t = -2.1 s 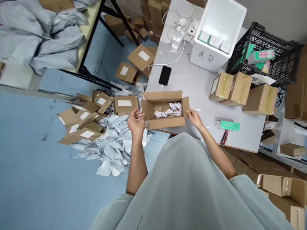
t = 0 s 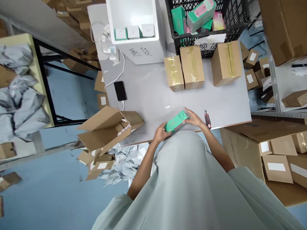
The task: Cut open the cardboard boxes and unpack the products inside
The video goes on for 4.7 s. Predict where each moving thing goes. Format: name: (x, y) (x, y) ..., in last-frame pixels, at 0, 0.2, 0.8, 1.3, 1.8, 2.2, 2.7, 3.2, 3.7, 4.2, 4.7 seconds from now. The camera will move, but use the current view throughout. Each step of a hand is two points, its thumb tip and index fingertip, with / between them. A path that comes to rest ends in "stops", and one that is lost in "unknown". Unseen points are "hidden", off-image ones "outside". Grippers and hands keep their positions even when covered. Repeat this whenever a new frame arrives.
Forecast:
green and pink product box: (176, 121) (172, 125) (172, 114) (164, 117) (169, 118) (171, 125) (170, 121) (171, 124) (173, 124) (177, 126) (178, 126)
left hand: (171, 132)/(170, 122) (167, 134)/(167, 124) (167, 128)/(168, 122) (164, 133)/(166, 126) (167, 129)/(165, 123) (171, 127)/(168, 122) (163, 125)/(168, 120) (172, 126)/(169, 119) (174, 124)/(174, 122) (175, 127)/(177, 125) (178, 128)/(178, 127)
right hand: (183, 121)/(182, 109) (181, 127)/(177, 116) (168, 122)/(171, 122) (162, 127)/(170, 121) (169, 119)/(173, 114) (176, 119)/(173, 122) (176, 119)/(171, 120) (176, 120)/(176, 124) (175, 122)/(179, 123) (180, 123)/(180, 124) (178, 122)/(180, 123)

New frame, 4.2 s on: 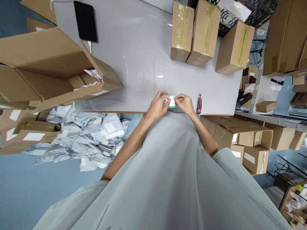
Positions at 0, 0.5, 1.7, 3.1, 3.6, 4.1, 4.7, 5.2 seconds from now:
green and pink product box: (171, 101) (172, 102) (169, 101) (171, 101) (171, 102) (169, 102) (167, 101) (162, 90)
left hand: (168, 101)/(170, 100) (171, 103)/(171, 103) (169, 102)/(167, 102) (170, 103)/(169, 101) (171, 102)/(170, 101) (174, 108)/(169, 96) (169, 107)/(170, 95) (148, 95)/(147, 79)
right hand: (174, 98)/(174, 100) (173, 97)/(174, 99) (172, 96)/(171, 96) (172, 96)/(172, 96) (174, 95)/(172, 95) (173, 100)/(172, 95) (168, 107)/(169, 94) (177, 88)/(178, 82)

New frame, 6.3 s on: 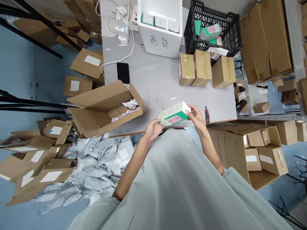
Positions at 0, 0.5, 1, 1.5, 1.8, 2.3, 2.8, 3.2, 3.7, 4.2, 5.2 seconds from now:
green and pink product box: (174, 114) (180, 110) (179, 112) (175, 102) (171, 100) (168, 98) (170, 98) (168, 101) (169, 103) (168, 101) (170, 107)
left hand: (163, 120)/(166, 112) (175, 127)/(166, 116) (176, 126)/(172, 119) (172, 116)/(167, 109) (171, 115)/(166, 107) (166, 113)/(165, 105) (168, 114)/(163, 103) (168, 116)/(161, 107) (166, 117)/(165, 110) (169, 116)/(163, 109) (169, 120)/(166, 113)
right hand: (186, 110)/(186, 106) (188, 107)/(197, 99) (185, 104)/(185, 99) (175, 105)/(182, 95) (173, 104)/(178, 95) (170, 103)/(173, 92) (171, 104)/(177, 94) (172, 107)/(176, 97) (173, 108)/(176, 99) (170, 107)/(177, 98) (174, 111)/(177, 104)

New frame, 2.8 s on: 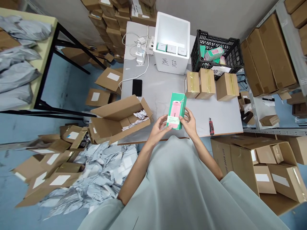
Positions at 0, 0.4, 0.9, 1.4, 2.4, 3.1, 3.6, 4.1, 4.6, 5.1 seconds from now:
green and pink product box: (176, 111) (175, 113) (175, 115) (175, 114) (176, 119) (177, 118) (178, 120) (175, 119) (173, 121) (172, 125)
left hand: (174, 126)/(170, 116) (174, 128)/(168, 119) (172, 129)/(171, 121) (175, 128)/(170, 120) (174, 132)/(173, 124) (175, 131)/(173, 125) (175, 132)/(172, 124) (174, 134)/(169, 121) (167, 126)/(162, 115) (160, 130)/(159, 115)
right hand: (177, 117)/(183, 107) (177, 119)/(182, 110) (179, 121)/(182, 112) (176, 119)/(182, 110) (180, 123)/(182, 116) (179, 123)/(183, 115) (180, 123)/(182, 115) (176, 133)/(176, 115) (175, 130)/(182, 116) (186, 135)/(188, 122)

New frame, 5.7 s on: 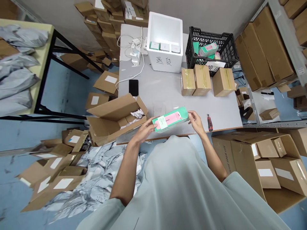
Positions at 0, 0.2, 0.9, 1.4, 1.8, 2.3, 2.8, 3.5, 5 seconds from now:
green and pink product box: (170, 119) (173, 121) (176, 120) (173, 119) (172, 119) (169, 113) (169, 93) (152, 38) (156, 35)
left hand: (158, 125)/(160, 118) (158, 127)/(165, 125) (164, 130)/(171, 127) (165, 129)/(170, 124) (166, 128)/(167, 120) (163, 119)/(166, 115) (166, 96)/(163, 91) (144, 14)/(148, 26) (102, 138)/(101, 140)
right hand: (187, 115)/(186, 113) (187, 114)/(187, 111) (184, 108)/(182, 109) (180, 106)/(179, 105) (174, 106)/(177, 106) (170, 119)/(167, 114) (172, 97)/(171, 89) (155, 23)/(153, 30) (141, 109)/(148, 111)

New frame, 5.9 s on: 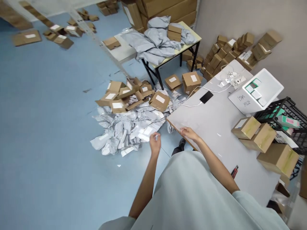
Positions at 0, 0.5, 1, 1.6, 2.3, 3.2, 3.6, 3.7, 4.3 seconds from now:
taped cardboard box: (278, 159) (278, 159) (278, 159) (281, 157) (252, 170) (218, 140) (221, 144) (221, 145) (218, 142)
left hand: (159, 132)/(158, 133) (208, 135)/(204, 134) (244, 157)/(239, 155) (261, 172)/(257, 168) (238, 150)/(236, 148) (209, 129)/(207, 132) (213, 132)/(211, 132) (214, 134)/(212, 132) (205, 133)/(204, 136)
right hand: (179, 130)/(180, 130) (231, 156)/(227, 153) (255, 182)/(250, 178) (269, 154)/(285, 164) (247, 183)/(263, 183) (219, 156)/(225, 154) (233, 153)/(227, 153) (234, 151)/(227, 154) (224, 157)/(223, 151)

